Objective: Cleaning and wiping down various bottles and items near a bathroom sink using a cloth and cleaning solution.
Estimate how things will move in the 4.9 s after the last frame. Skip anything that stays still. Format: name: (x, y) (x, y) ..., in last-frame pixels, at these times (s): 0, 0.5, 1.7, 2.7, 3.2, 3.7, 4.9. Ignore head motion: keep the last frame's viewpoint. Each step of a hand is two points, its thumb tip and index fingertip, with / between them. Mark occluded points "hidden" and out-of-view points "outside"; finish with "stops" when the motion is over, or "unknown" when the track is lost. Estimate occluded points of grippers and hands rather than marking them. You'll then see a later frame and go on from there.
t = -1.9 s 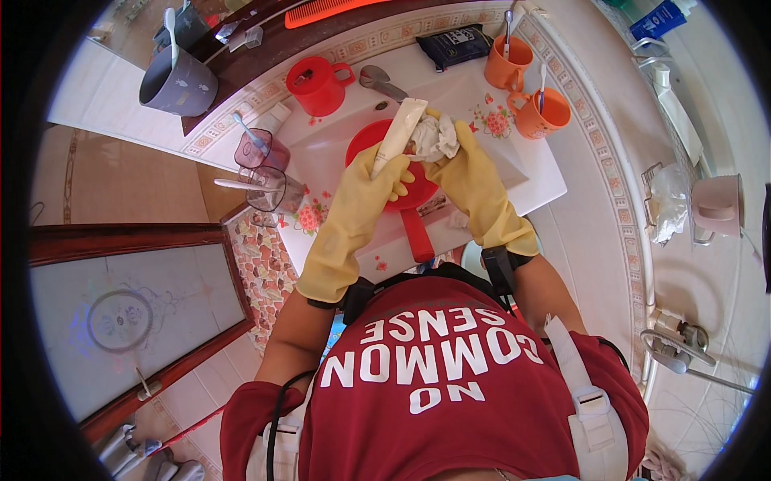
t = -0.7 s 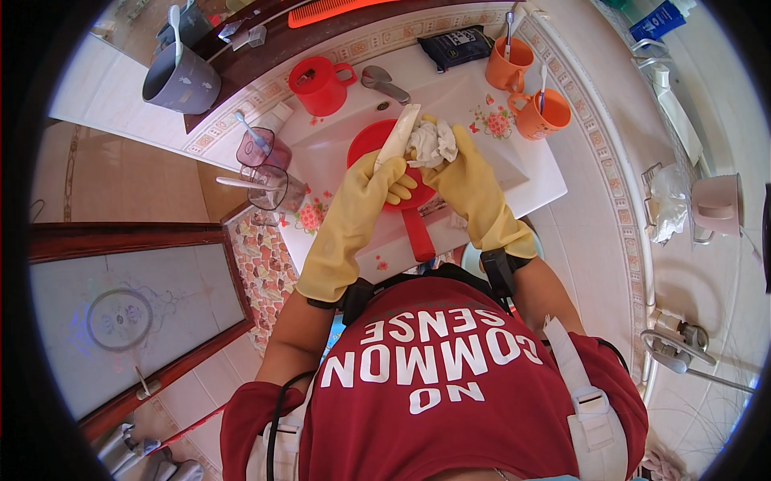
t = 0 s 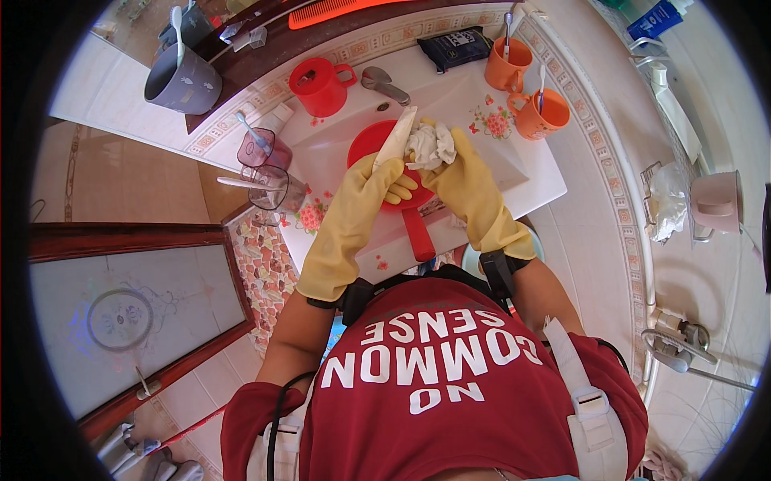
cream squeeze tube: (395, 138) (395, 141) (319, 209) (290, 249) (269, 270) (272, 291) (276, 265)
crumpled white wipes: (430, 147) (432, 147) (414, 157) (419, 173) (450, 156) (479, 164) (496, 167)
left hand: (398, 163)/(407, 165) (394, 157)/(403, 151) (341, 234)/(320, 224) (286, 265)/(301, 263) (257, 282)/(276, 283) (268, 295)/(283, 293) (277, 287)/(286, 274)
right hand: (430, 158)/(426, 129) (451, 138)/(427, 126) (433, 134)/(408, 137) (427, 146)/(412, 147) (461, 136)/(449, 128) (491, 153)/(476, 146) (507, 161)/(505, 142)

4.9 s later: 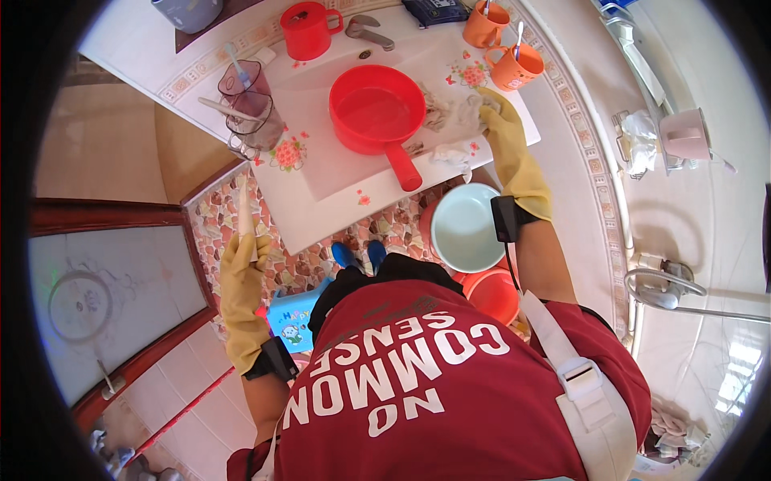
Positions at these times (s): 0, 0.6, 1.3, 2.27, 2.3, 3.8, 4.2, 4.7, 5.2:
cream squeeze tube: (246, 212) (267, 220) (293, 185) (332, 129) (328, 128) (199, 194) (164, 207) (149, 188) (113, 181)
crumpled white wipes: (475, 112) (424, 97) (451, 70) (352, 139) (345, 140) (194, 207) (169, 195) (153, 179) (119, 174)
left hand: (246, 235)/(255, 224) (271, 244)/(274, 232) (292, 209)/(298, 197) (352, 170)/(340, 148) (349, 171)/(336, 150) (162, 244)/(170, 236) (158, 208)/(176, 193) (141, 189)/(149, 171) (112, 171)/(117, 161)
right hand: (486, 104)/(482, 91) (430, 119)/(422, 108) (449, 86)/(430, 70) (327, 167)/(328, 134) (319, 168)/(322, 134) (194, 206)/(197, 196) (151, 217)/(157, 207) (143, 199)/(158, 172) (124, 141)/(129, 145)

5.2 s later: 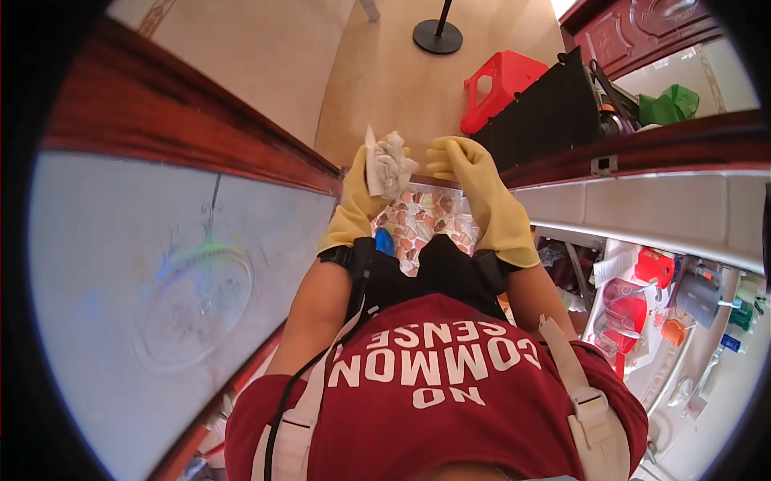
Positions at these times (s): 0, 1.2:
cream squeeze tube: (372, 162) (326, 128)
crumpled white wipes: (393, 165) (341, 147)
left hand: (385, 152)/(392, 137) (331, 136)/(338, 131)
right hand: (448, 144)/(437, 146) (456, 173)/(458, 172)

